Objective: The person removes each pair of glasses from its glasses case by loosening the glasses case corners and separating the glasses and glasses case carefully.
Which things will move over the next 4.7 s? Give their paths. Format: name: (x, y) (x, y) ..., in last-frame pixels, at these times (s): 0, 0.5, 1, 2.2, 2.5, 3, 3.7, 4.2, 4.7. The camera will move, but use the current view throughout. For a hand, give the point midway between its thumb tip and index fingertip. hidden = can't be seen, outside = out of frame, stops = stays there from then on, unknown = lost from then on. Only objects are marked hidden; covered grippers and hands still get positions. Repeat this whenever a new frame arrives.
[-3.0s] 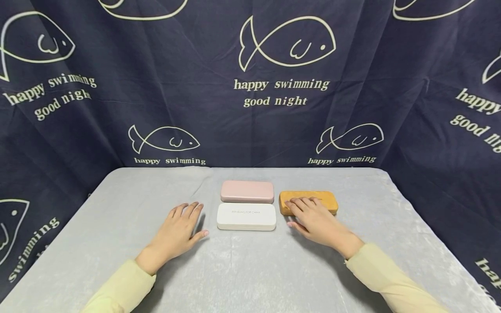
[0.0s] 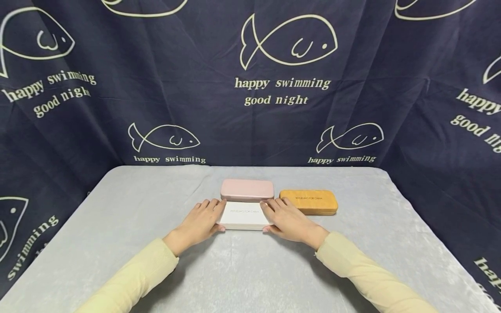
white glasses case: (244, 216) (242, 218) (240, 225) stops
left hand: (229, 215) (227, 219) (225, 226) (224, 229) stops
right hand: (266, 218) (265, 220) (264, 227) stops

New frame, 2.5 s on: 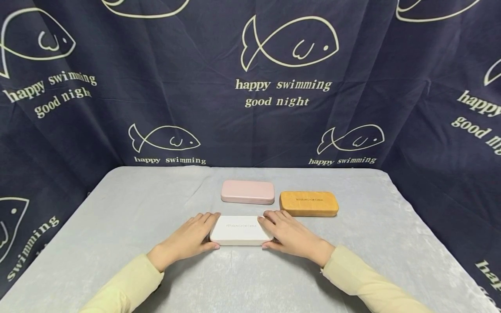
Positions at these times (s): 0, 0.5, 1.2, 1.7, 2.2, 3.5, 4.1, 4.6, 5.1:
right hand: (264, 233) (264, 234) (264, 234) (265, 233) (265, 230) (265, 223) (264, 220) (266, 218) (266, 212)

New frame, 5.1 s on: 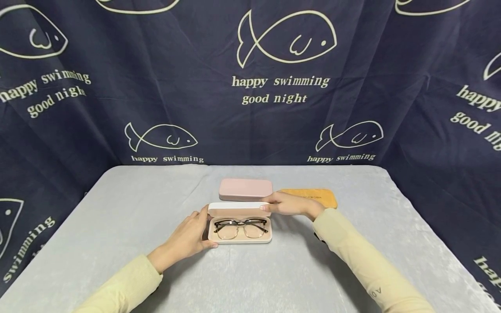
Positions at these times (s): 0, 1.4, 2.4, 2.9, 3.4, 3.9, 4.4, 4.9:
right hand: (264, 211) (263, 201) (252, 210) (246, 224) (244, 232) (247, 236) (247, 231) (246, 228)

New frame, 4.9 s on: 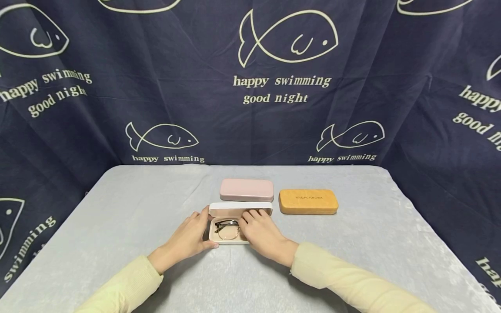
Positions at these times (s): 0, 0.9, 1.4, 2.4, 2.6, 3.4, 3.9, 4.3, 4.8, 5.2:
black half-rim eyeglasses: (239, 228) (238, 228) (239, 228) (239, 227) (240, 226) (249, 226) (261, 226) (270, 225) (284, 223) (292, 223)
right hand: (247, 228) (246, 227) (247, 228) (247, 227) (249, 227) (256, 229) (269, 228) (280, 225) (295, 225) (303, 225)

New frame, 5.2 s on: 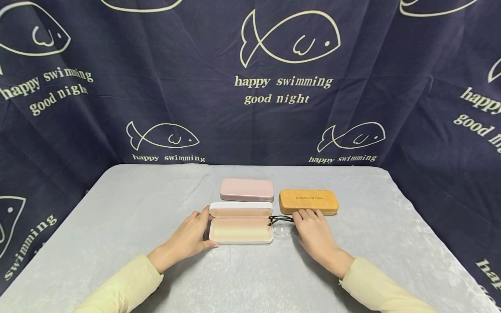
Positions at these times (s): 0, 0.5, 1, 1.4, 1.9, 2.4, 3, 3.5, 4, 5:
right hand: (303, 225) (311, 225) (310, 225) (310, 227) (310, 226) (300, 218) (281, 209) (270, 203) (266, 203) (265, 205)

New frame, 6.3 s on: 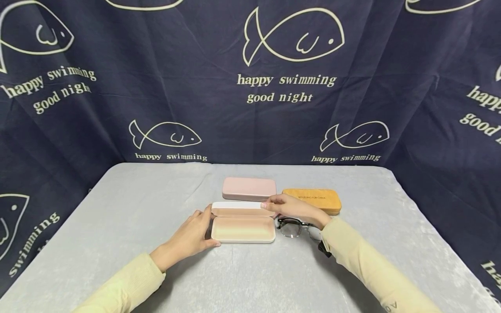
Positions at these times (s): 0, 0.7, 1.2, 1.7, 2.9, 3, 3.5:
right hand: (267, 209) (267, 213) (267, 216) (267, 221) (267, 228) stops

